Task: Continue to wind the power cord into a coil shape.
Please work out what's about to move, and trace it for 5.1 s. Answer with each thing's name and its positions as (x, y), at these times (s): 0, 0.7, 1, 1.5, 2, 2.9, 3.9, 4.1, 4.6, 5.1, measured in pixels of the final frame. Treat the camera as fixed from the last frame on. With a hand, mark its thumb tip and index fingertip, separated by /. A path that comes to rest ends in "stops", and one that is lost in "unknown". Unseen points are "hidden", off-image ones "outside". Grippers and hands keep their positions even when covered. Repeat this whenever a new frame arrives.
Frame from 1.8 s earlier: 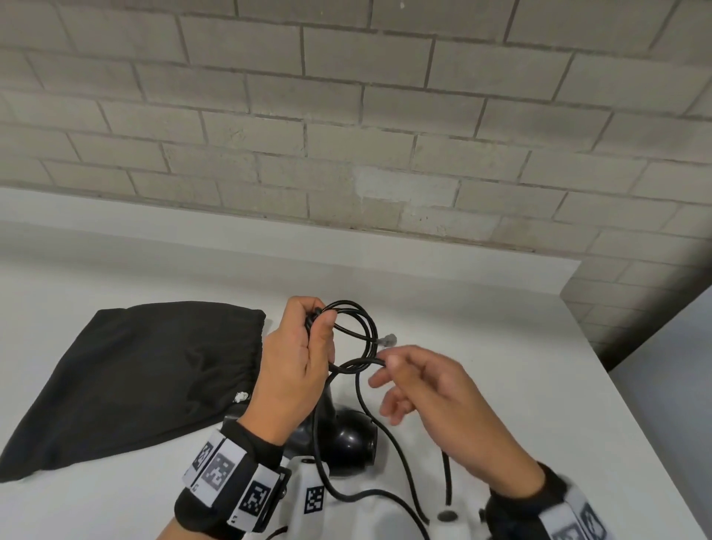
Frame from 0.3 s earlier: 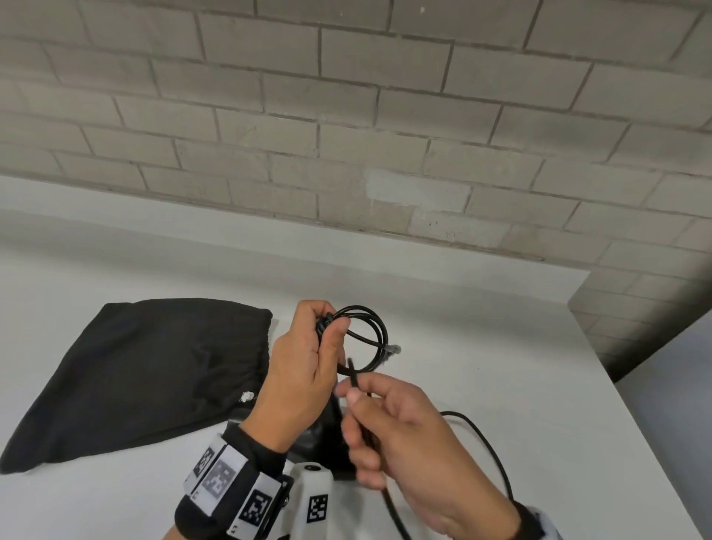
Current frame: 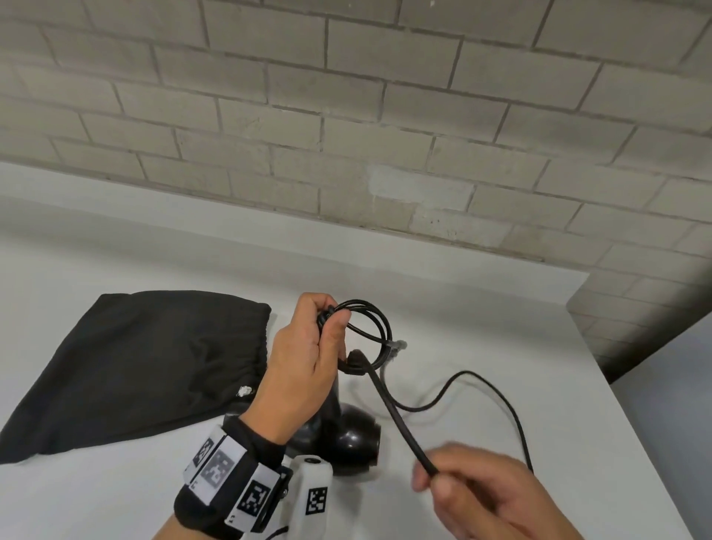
black power cord: (360, 337) (363, 345) (360, 345) (363, 348) (362, 349) (357, 361) (359, 344) (356, 341) (355, 345) (364, 347)
left hand: (343, 315)/(343, 317) (348, 322)/(344, 324) (343, 321)/(343, 325) (343, 326)/(342, 328) (344, 326)/(345, 325) (336, 337)/(338, 339) (340, 318)/(346, 327) (340, 319)/(345, 327) (342, 323)/(347, 301) (347, 319)/(349, 321)

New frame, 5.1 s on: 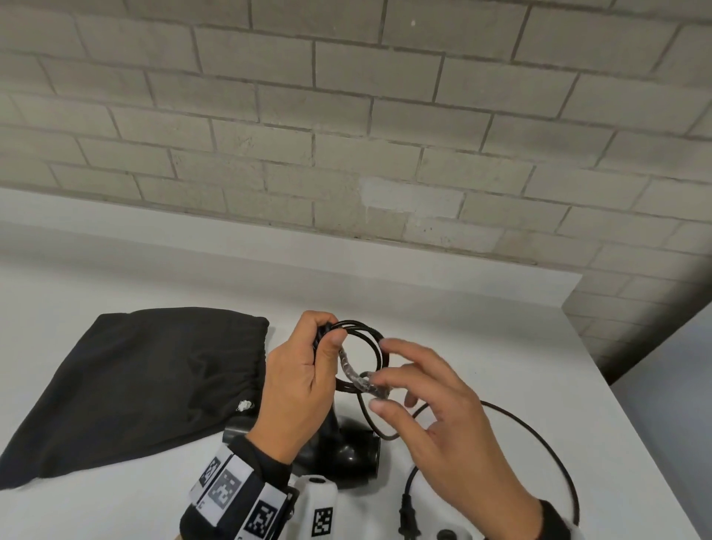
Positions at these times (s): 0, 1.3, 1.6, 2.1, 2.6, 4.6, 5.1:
black power cord: (358, 356) (371, 376) (366, 363) (364, 359) (369, 352) stops
left hand: (340, 329)/(343, 331) (369, 355)/(353, 345) (353, 335)/(344, 335) (356, 334)/(347, 335) (360, 336)/(351, 332) (362, 329)/(350, 326) (364, 328)/(352, 324)
right hand: (376, 399)/(366, 386) (432, 330)/(410, 352) (438, 344)/(393, 350) (390, 386)/(376, 385) (504, 480)/(536, 477) unknown

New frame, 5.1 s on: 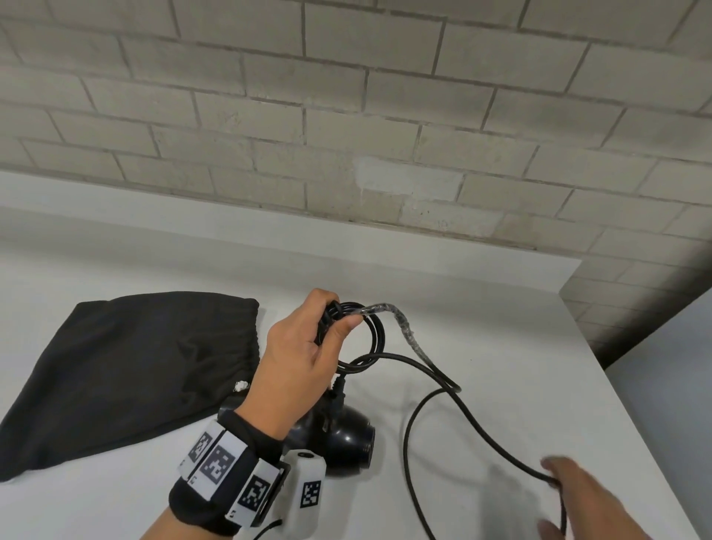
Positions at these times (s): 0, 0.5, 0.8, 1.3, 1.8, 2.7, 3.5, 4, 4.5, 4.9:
black power cord: (360, 337) (356, 335) (359, 338) (358, 338) (355, 342) (355, 366) (349, 352) (348, 345) (348, 351) (358, 360)
black hair dryer: (335, 435) (333, 437) (332, 435) (330, 436) (327, 444) (323, 447) (321, 447) (327, 448) (329, 456) (331, 453)
left hand: (357, 318)/(344, 314) (356, 318)/(344, 315) (356, 319)/(343, 314) (354, 320)/(342, 316) (340, 328)/(340, 321) (338, 338)/(334, 336) (333, 324)/(333, 322) (335, 322)/(338, 330) (336, 329)/(344, 321) (342, 323)/(350, 322)
right hand: (505, 521)/(519, 457) (367, 374)/(373, 359) (438, 344)/(430, 342) (448, 416)/(452, 388) (386, 314)/(376, 304) (342, 315)/(328, 325) (348, 366)/(356, 319) (349, 355)/(352, 344) (347, 372)/(354, 388) (379, 331)/(385, 378)

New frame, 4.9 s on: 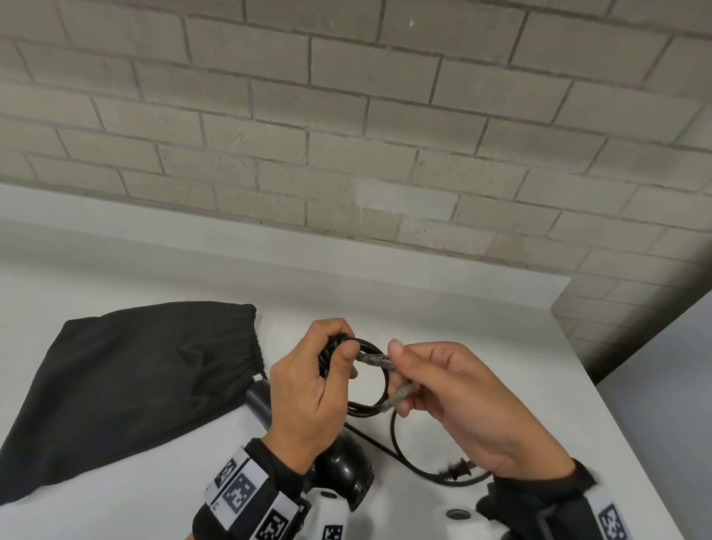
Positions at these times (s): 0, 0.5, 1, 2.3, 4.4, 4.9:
black power cord: (365, 374) (362, 363) (366, 362) (372, 361) (367, 365) (361, 364)
black hair dryer: (339, 465) (340, 460) (341, 456) (347, 458) (322, 463) (336, 457)
right hand: (386, 346)/(391, 391) (368, 406)/(369, 383) (396, 367)/(388, 361) (508, 408)/(473, 413) (338, 415)/(335, 430) unknown

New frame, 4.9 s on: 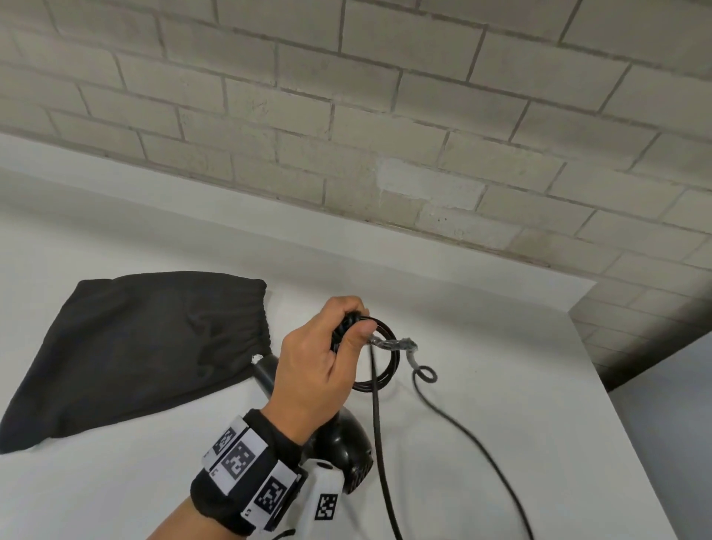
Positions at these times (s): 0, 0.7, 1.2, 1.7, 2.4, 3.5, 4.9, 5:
black power cord: (372, 352) (377, 353) (370, 355) (370, 357) (368, 362) (368, 358) (360, 340) (365, 343)
left hand: (369, 319)/(366, 318) (375, 317)/(370, 318) (368, 320)/(367, 321) (364, 324)/(367, 324) (385, 345)/(358, 328) (361, 320)/(364, 315) (361, 306)/(356, 293) (364, 308)/(361, 298)

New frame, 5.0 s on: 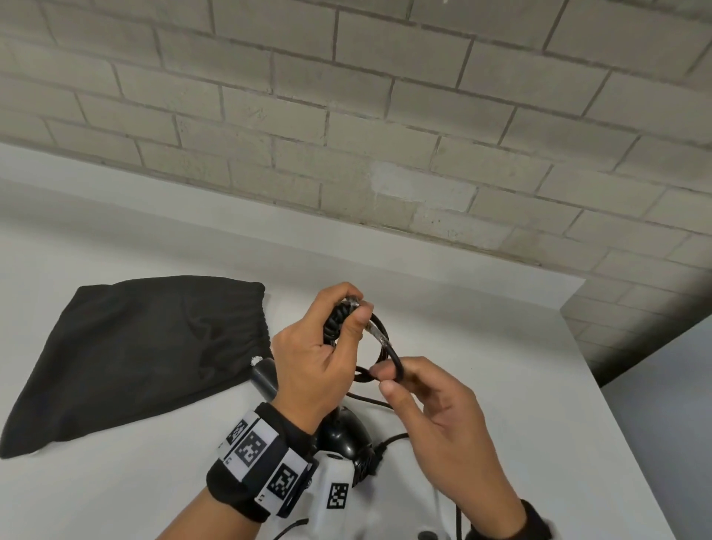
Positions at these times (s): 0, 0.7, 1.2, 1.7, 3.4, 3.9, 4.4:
black power cord: (365, 338) (381, 345) (369, 340) (379, 336) (372, 336) (376, 330) (366, 336)
black hair dryer: (343, 434) (345, 431) (342, 428) (350, 423) (349, 421) (353, 416) (347, 419)
right hand: (384, 383)/(375, 379) (359, 434)/(375, 382) (483, 417)/(449, 402) (461, 445)/(513, 410) (400, 440)/(390, 475) unknown

